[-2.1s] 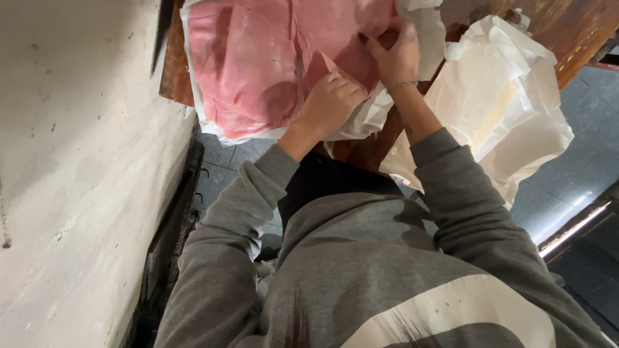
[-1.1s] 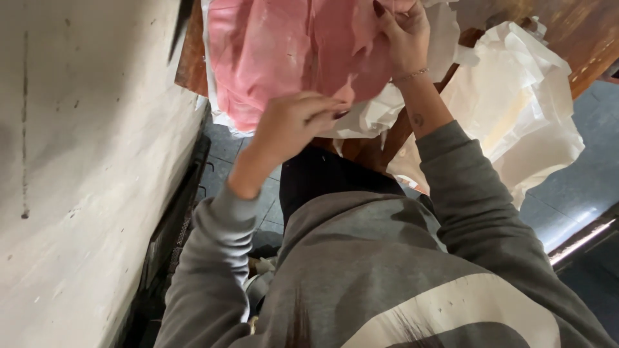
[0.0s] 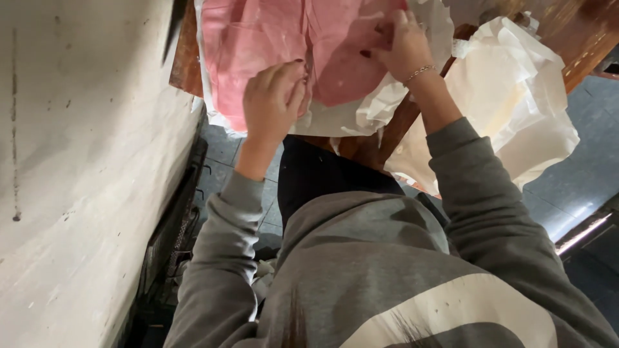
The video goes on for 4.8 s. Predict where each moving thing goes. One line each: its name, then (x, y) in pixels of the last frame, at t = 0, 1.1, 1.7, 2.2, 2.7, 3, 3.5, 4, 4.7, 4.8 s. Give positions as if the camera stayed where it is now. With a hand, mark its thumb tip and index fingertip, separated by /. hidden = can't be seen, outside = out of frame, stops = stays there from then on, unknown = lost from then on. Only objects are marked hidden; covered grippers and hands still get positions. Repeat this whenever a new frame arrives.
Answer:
pink ham slice: hidden hidden (354, 41) (352, 41) (347, 35) (345, 29) (376, 43) (362, 101) (236, 53) (234, 46)
left hand: (302, 79)/(298, 63) (235, 50)/outside (308, 71)/(283, 24) (314, 60)/(295, 19) (317, 71)/(303, 36) (338, 59)/(326, 35) (345, 73)/(344, 62) (320, 134)/(325, 121) (272, 79)/(254, 45) (294, 94)/(282, 60)
right hand: (373, 49)/(384, 24) (320, 86)/(329, 60) (383, 32)/(415, 9) (328, 22)/outside (334, 12)/outside (355, 27)/(358, 16) (403, 54)/(391, 50) (397, 122)/(389, 109) (384, 50)/(393, 22) (386, 56)/(403, 21)

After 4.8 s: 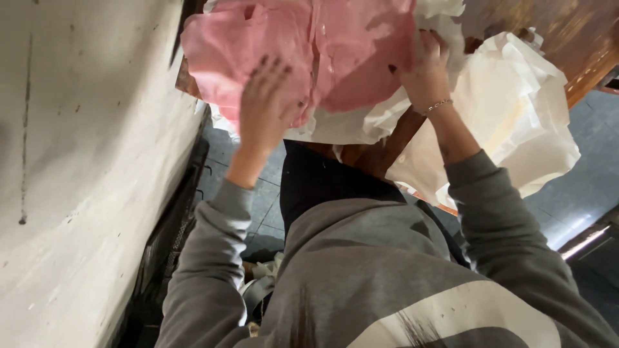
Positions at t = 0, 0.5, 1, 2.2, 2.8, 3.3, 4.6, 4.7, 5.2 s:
stack of pink ham slices: (365, 52) (363, 47) (423, 71) (495, 164) (518, 166) (477, 129) hidden hidden hidden
white wrapping paper: (498, 118) (498, 118) (498, 118) (498, 118) (498, 118) (474, 143) (464, 123) (458, 123) (460, 125)
translucent plastic sheet: hidden hidden hidden (451, 66) (503, 177) (476, 134) hidden hidden hidden
left hand: (301, 101)/(290, 67) (336, 122)/(325, 86) (285, 87)/(277, 55) (420, 78)/(454, 47) (479, 158)/(512, 167) (474, 161)/(501, 112) (481, 114)/(505, 89) (478, 111)/(507, 72) (478, 119)/(493, 67)
right hand: (393, 65)/(411, 32) (383, 50)/(384, 27) (452, 115)/(446, 91) (494, 178)/(492, 160) (551, 200)/(523, 174) (486, 172)/(520, 167) (444, 169)/(436, 161) (447, 172)/(445, 167) (426, 182)/(426, 181)

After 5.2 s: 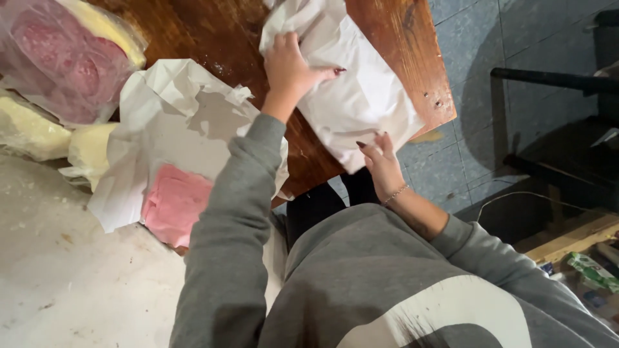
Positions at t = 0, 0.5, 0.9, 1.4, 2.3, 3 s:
white wrapping paper: (340, 82) (348, 91) (352, 92) (373, 101) (570, 178) outside
left hand: (335, 73)/(295, 36) (339, 89)/(295, 56) (334, 69)/(297, 62) (320, 59)/(325, 63) (469, 155)/(475, 115) outside
right hand: (367, 148)/(383, 133) (382, 129)/(413, 118) (382, 108)/(389, 92) (416, 111)/(410, 93) outside/(569, 156) outside

